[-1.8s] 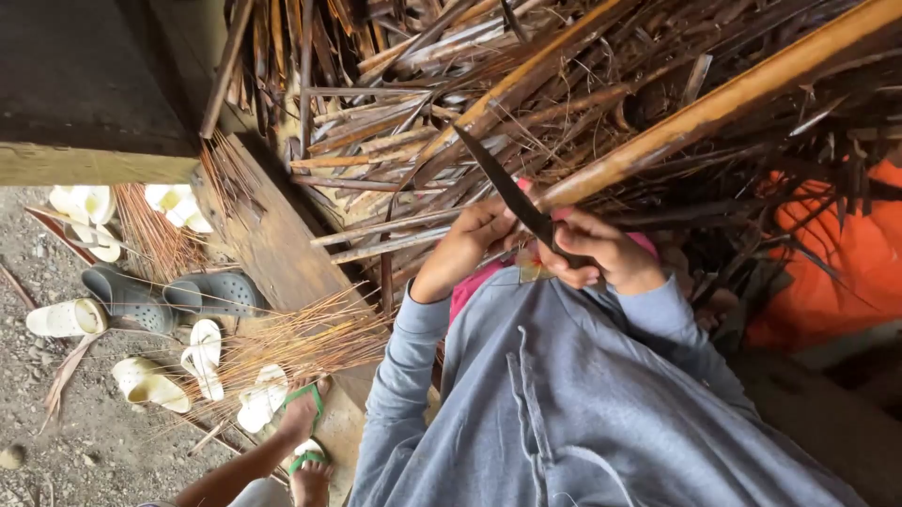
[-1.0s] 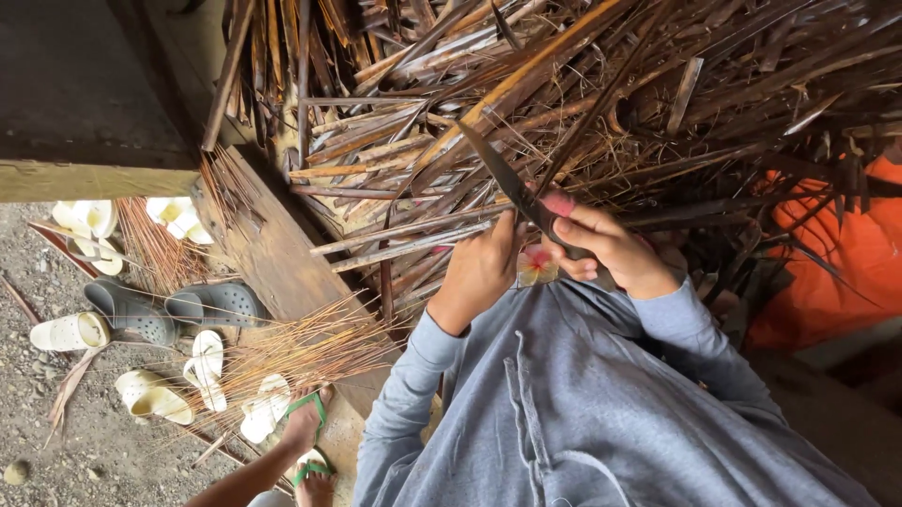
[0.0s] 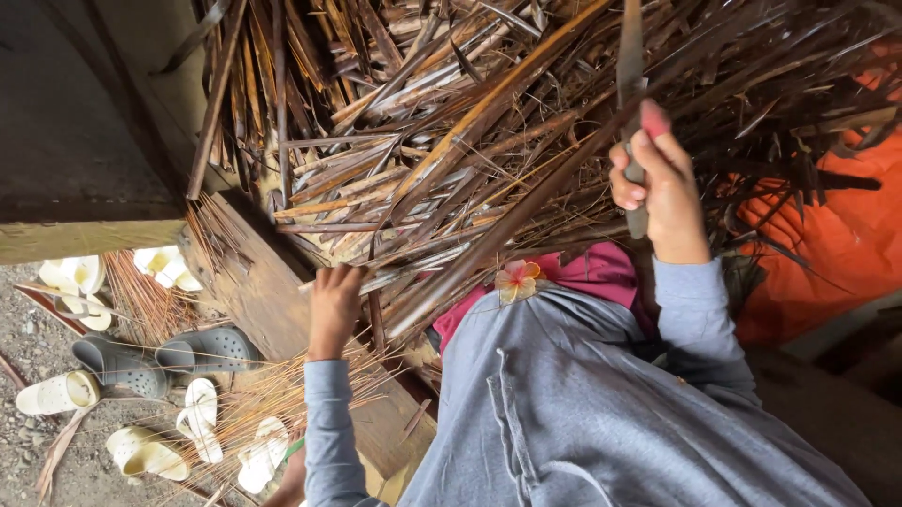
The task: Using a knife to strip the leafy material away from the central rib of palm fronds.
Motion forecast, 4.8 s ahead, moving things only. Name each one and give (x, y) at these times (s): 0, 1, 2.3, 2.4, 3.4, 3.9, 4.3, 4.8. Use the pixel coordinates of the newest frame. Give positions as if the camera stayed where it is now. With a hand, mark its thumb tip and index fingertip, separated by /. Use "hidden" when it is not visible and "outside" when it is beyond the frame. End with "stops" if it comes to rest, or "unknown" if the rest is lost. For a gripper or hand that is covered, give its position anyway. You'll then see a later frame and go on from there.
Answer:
long-bladed knife: (631, 113) hidden (504, 230) (494, 239) (482, 244) (597, 138) (515, 186) (556, 158)
dried brown palm leaflet: (592, 148) (589, 188) (568, 126) (566, 127) (538, 141) (555, 157) (570, 127) (576, 134)
left hand: (363, 291)/(366, 274) (310, 269)/(311, 251) (466, 244)/(473, 279) (465, 243)/(472, 278) (453, 255)/(460, 283) (410, 288)/(428, 312) (480, 237)/(488, 233) (451, 248)/(459, 249)

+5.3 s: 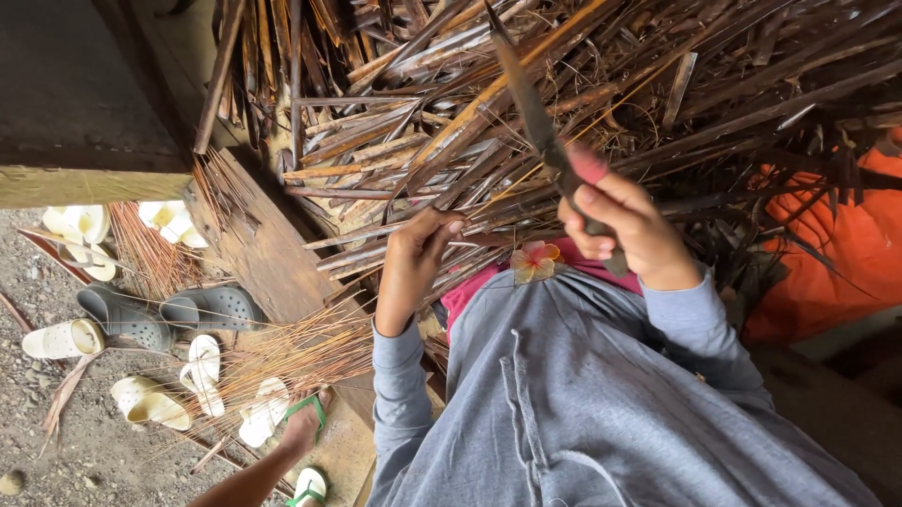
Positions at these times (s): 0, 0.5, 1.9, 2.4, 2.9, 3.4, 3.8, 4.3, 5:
long-bladed knife: (551, 152) (628, 119) (611, 128) (674, 113) (855, 84) (513, 204) (634, 132) outside (558, 158)
dried brown palm leaflet: (599, 120) (603, 146) (592, 160) (595, 158) (590, 174) (645, 155) (613, 151) (129, 195) (555, 177)
left hand: (458, 225)/(466, 227) (420, 241)/(430, 244) (375, 256)/(386, 253) (342, 276)/(350, 274) (286, 287)/(296, 281) (437, 233)/(445, 234) (392, 255)/(404, 247) (205, 239)/(213, 234) (401, 228)/(412, 223)
right hand: (582, 192)/(563, 143) (645, 155)/(636, 91) (628, 165)/(618, 103) (686, 144)/(686, 69) (879, 90)/(877, 45) (538, 226)/(520, 174) (647, 160)/(626, 124) outside (579, 190)/(555, 142)

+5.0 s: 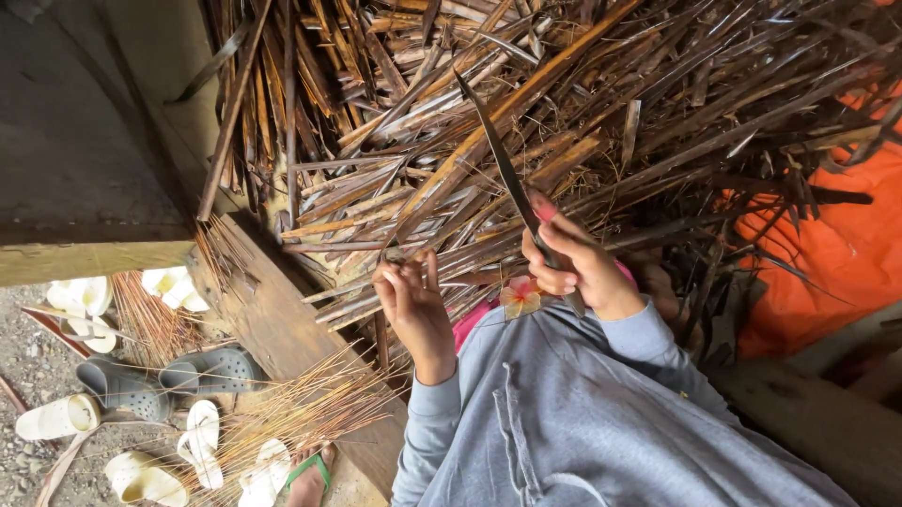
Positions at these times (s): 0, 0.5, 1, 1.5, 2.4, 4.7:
long-bladed knife: (521, 201) (537, 196) (528, 203) (500, 227) (599, 131) hidden
dried brown palm leaflet: (521, 218) (558, 172) (563, 178) (529, 184) (523, 198) (478, 272)
left hand: (387, 275)/(396, 270) (474, 267)/(482, 270) (505, 222)/(502, 199) (494, 253)/(507, 246) (487, 262)/(500, 270) (312, 345)/(325, 333)
right hand: (542, 227)/(518, 188) (552, 222)/(530, 176) (553, 234)/(525, 194) (534, 263)/(497, 216) (602, 177)/(597, 132) unknown

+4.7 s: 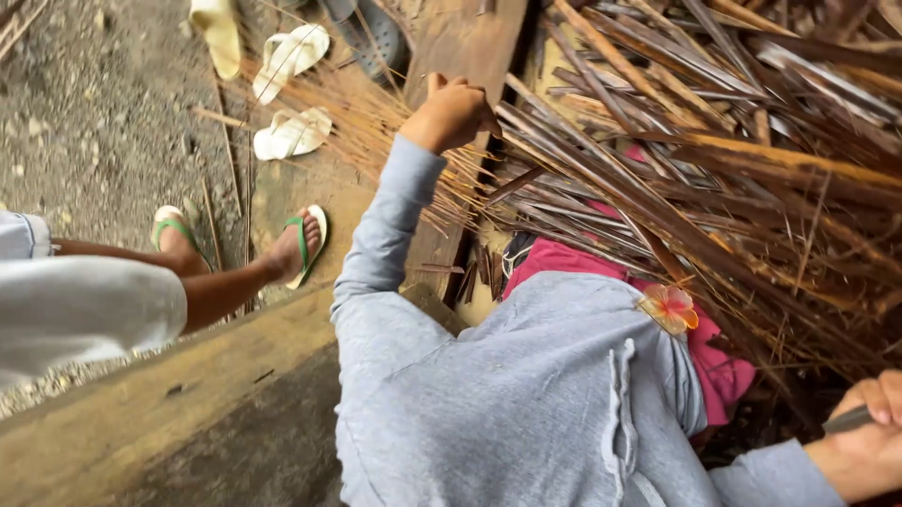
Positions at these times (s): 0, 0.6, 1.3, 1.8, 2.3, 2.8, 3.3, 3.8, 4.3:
long-bladed knife: hidden outside (863, 298) (856, 281) (745, 234) (703, 302) (728, 316) (716, 242) (881, 243)
dried brown palm leaflet: (662, 256) (684, 196) hidden hidden hidden hidden hidden hidden hidden
dried brown palm leaflet: hidden hidden outside outside outside outside outside outside (860, 240)
left hand: (485, 126)/(502, 131) (505, 73)/(525, 68) outside outside/(772, 18) (732, 221)/(712, 240) (681, 275)/(669, 289) (712, 315)/(703, 315) (660, 252)/(675, 245) (609, 223)/(615, 228)

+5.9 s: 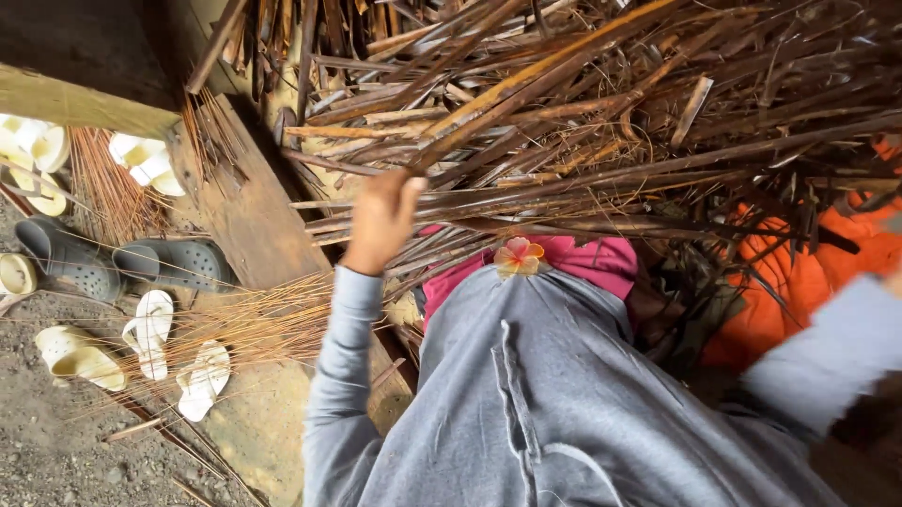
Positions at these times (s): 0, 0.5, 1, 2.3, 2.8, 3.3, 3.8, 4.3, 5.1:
long-bladed knife: hidden (533, 198) (537, 209) (756, 116) (528, 183) (613, 165) (556, 180) (647, 148) (641, 141)
dried brown palm leaflet: (620, 183) (653, 109) (623, 119) (631, 141) (649, 107) (603, 169) (629, 145) (618, 149) (627, 147)
left hand: (427, 182)/(423, 182) (498, 204)/(486, 243) (498, 217)/(509, 262) (427, 239)/(443, 272) (464, 236)/(463, 246) (398, 251)/(395, 217) (491, 205)/(481, 220) (477, 214)/(477, 220) (442, 224)/(453, 231)
right hand: (873, 139)/(875, 133) (557, 235)/(539, 184) (567, 237)/(544, 196) (762, 135)/(777, 70) (551, 219)/(526, 177) (625, 187)/(616, 153) (576, 203)/(567, 167) (661, 173)/(646, 129) (651, 181)/(650, 128)

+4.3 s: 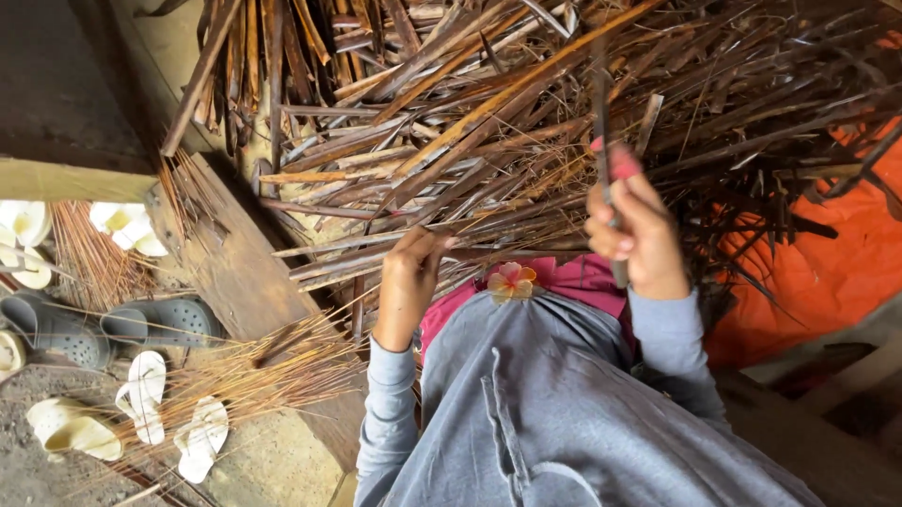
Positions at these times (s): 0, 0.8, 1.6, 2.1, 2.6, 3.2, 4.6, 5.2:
long-bladed knife: (606, 162) (599, 156) (840, 88) (474, 212) (595, 154) (879, 103) (542, 190) (519, 212)
dried brown palm leaflet: (578, 166) (586, 164) (538, 197) (556, 154) (566, 173) (67, 162) (588, 133) (573, 174)
left hand: (452, 242)/(453, 248) (418, 256)/(431, 262) (242, 296)/(255, 299) (458, 227)/(464, 245) (404, 265)/(421, 256) (147, 247)/(164, 268) (504, 230)/(499, 247) (511, 220)/(523, 235)
right hand: (621, 184)/(603, 143) (613, 193)/(606, 142) (825, 126)/(849, 67) (505, 250)/(489, 204) (606, 181)/(586, 140) (866, 135)/(884, 95) (566, 219)/(550, 171) (553, 246)/(523, 208)

